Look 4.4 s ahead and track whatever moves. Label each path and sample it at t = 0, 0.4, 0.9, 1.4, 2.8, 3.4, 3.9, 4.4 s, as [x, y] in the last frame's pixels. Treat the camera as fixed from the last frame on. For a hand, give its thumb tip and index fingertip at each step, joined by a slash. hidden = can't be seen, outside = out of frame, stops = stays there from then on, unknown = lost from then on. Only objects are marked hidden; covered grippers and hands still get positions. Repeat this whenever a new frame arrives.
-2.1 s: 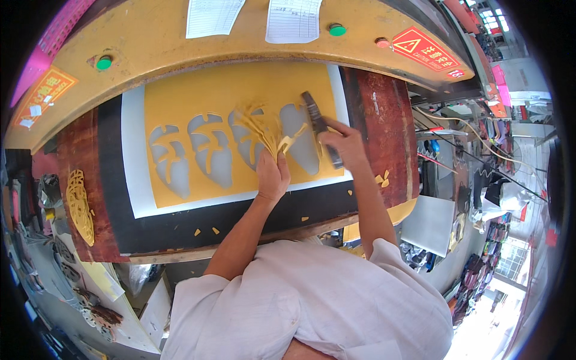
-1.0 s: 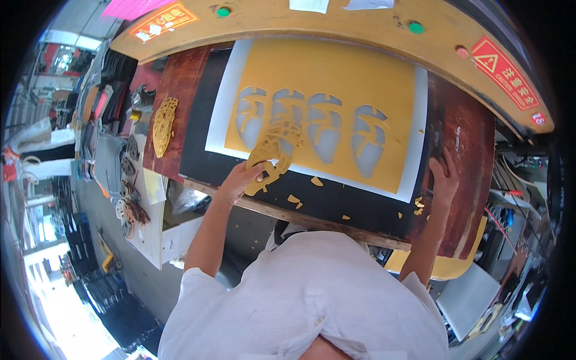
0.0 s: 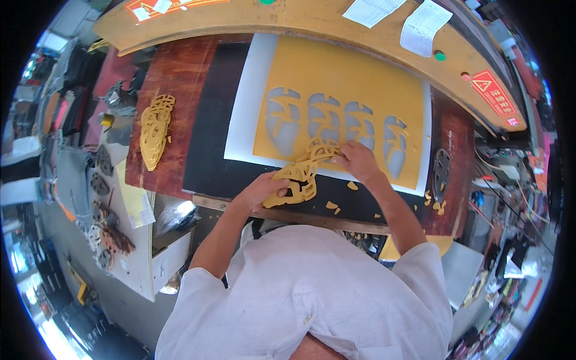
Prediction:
small bunch of yellow cut-out shoe uppers: [301, 175] [298, 168] [131, 101] [148, 115] hidden hidden hidden hidden
thick stack of yellow cut-out shoe uppers: [156, 131] [156, 131] [156, 131] [156, 131] [156, 125] [156, 138] [170, 120] [178, 127]
left hand: [289, 182]/[294, 180] [278, 183]/[281, 177] [144, 114]/[147, 113] [144, 115]/[145, 114] [160, 127]/[159, 119] [163, 141]/[164, 131] [182, 146]/[178, 126] [179, 153]/[173, 140]
right hand: [336, 159]/[342, 155] [346, 172]/[349, 167] [336, 159]/[342, 163] [341, 155]/[347, 161] [167, 137]/[179, 120] [168, 150]/[177, 125] [166, 128]/[181, 116] [180, 126]/[186, 119]

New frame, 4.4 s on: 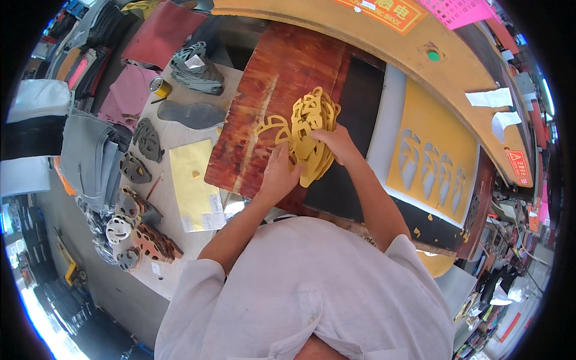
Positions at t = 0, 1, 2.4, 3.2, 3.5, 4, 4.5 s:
thick stack of yellow cut-out shoe uppers: [314, 135] [316, 139] [315, 146] [329, 150] [332, 149] [320, 137] [303, 129]
left hand: [296, 161]/[286, 143] [295, 149]/[295, 136] [297, 129]/[298, 136] [294, 128]/[312, 136] [309, 136]/[318, 141] [312, 145]/[315, 134] [296, 140]/[302, 129]
right hand: [313, 134]/[312, 126] [323, 141]/[322, 129] [323, 135]/[320, 134] [340, 163]/[351, 133] [341, 162]/[348, 134] [315, 144]/[319, 130] [305, 145]/[306, 143]

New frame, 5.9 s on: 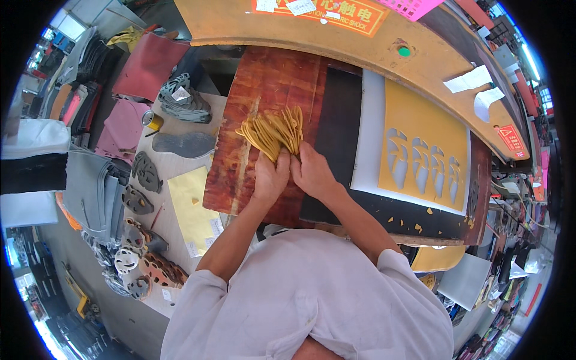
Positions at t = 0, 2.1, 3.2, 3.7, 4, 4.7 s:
thick stack of yellow cut-out shoe uppers: [275, 137] [278, 169] [282, 165] stops
left hand: [284, 150]/[281, 143] [289, 173]/[285, 170] [288, 169]/[282, 167] [288, 168]/[285, 166] [289, 167]/[285, 167] [289, 164]/[284, 165]
right hand: [294, 156]/[296, 141] [297, 192]/[295, 176] [303, 180]/[302, 165] [292, 189]/[294, 180] [300, 184]/[297, 171] [307, 179]/[305, 163]

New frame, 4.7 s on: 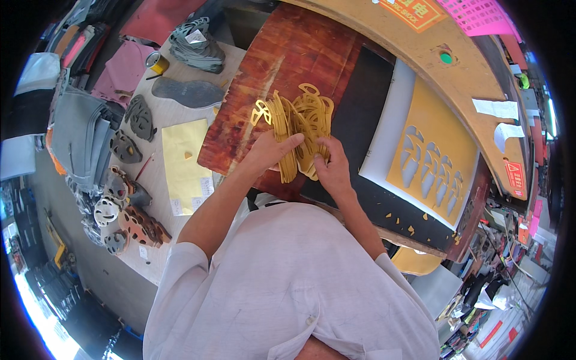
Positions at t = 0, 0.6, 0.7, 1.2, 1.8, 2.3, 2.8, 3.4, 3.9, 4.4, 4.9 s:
thick stack of yellow cut-out shoe uppers: [298, 134] [295, 134] [294, 134] [297, 133] [298, 133] [296, 132] [297, 132] [295, 132] [295, 132] [290, 127] [285, 134]
left hand: [304, 134]/[296, 134] [302, 137]/[295, 137] [303, 136]/[295, 136] [300, 135]/[295, 135] [300, 132]/[294, 134] [301, 133]/[294, 134] [301, 132]/[296, 133] [300, 129]/[294, 132] [300, 129]/[297, 131] [310, 145]/[285, 129] [299, 140]/[271, 135]
right hand: [317, 154]/[319, 137] [298, 162]/[302, 149] [299, 162]/[304, 148] [307, 159]/[317, 133] [306, 160]/[308, 148] [299, 164]/[304, 147] [299, 165]/[305, 147] [296, 166]/[303, 148] [296, 168]/[302, 147] [302, 167]/[313, 131] [303, 167]/[293, 152]

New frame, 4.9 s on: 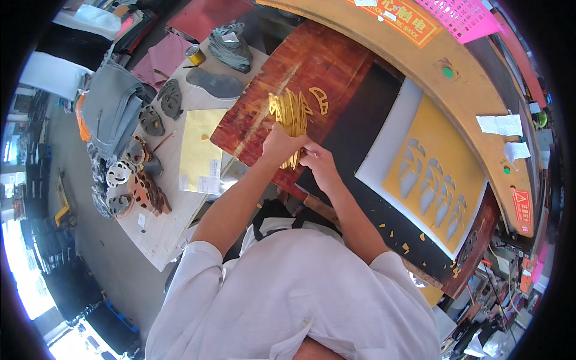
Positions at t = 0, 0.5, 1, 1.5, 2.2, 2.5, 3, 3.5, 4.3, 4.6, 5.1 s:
thick stack of yellow cut-out shoe uppers: [290, 126] [287, 149] [291, 155] [279, 178] [182, 248] [165, 238] [156, 236] stops
clear plastic bag: hidden hidden hidden hidden hidden hidden hidden hidden [156, 31] [187, 149] [187, 225]
left hand: [303, 136]/[280, 130] [273, 158]/[266, 145] [290, 164]/[271, 148] [266, 182]/[270, 162] [174, 257]/[176, 246] [158, 243]/[158, 236] [137, 231]/[130, 226] [81, 89]/[79, 86] [179, 69]/[182, 64] [221, 196]/[221, 188] [161, 182]/[181, 175]
right hand: [302, 160]/[296, 145] [318, 99]/[321, 94] [316, 137]/[315, 125] [293, 152]/[299, 130] [166, 238]/[168, 233] [155, 229]/[160, 224] [165, 233]/[163, 210] [211, 200]/[214, 195] [240, 102]/[214, 118] [191, 122]/[184, 118] [153, 201]/[151, 202]

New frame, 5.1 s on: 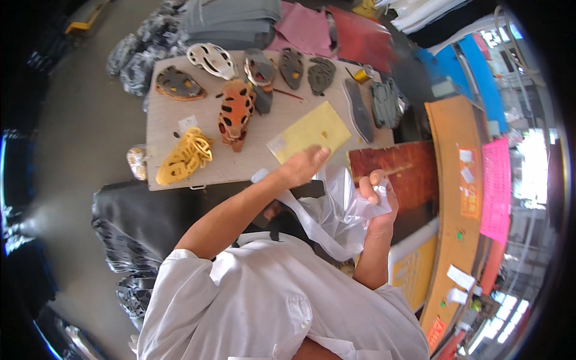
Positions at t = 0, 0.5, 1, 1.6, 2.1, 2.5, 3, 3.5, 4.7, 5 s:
thick stack of yellow cut-out shoe uppers: [184, 157] [184, 157] [184, 157] [184, 157] [184, 157] [184, 157] [186, 162] [192, 165] [195, 155] [204, 156]
clear plastic bag: [335, 209] [338, 239] [344, 230] [315, 202] [234, 204] [166, 200] [189, 219] [157, 211] [164, 155] [175, 149]
left hand: [329, 148]/[319, 152] [302, 245]/[292, 245] [313, 208]/[323, 225] [316, 222]/[312, 212] [172, 215]/[174, 218] [159, 205]/[130, 177] [185, 211]/[186, 209] [146, 217]/[153, 217] [176, 174]/[185, 175] [174, 173]/[178, 169]
right hand: [384, 187]/[376, 182] [405, 226]/[400, 220] [420, 230]/[415, 228] [350, 219]/[353, 207] [293, 163]/[293, 172] [177, 166]/[180, 173] [191, 167]/[176, 145] [194, 169]/[191, 156] [187, 136]/[180, 148] [200, 134]/[197, 142]

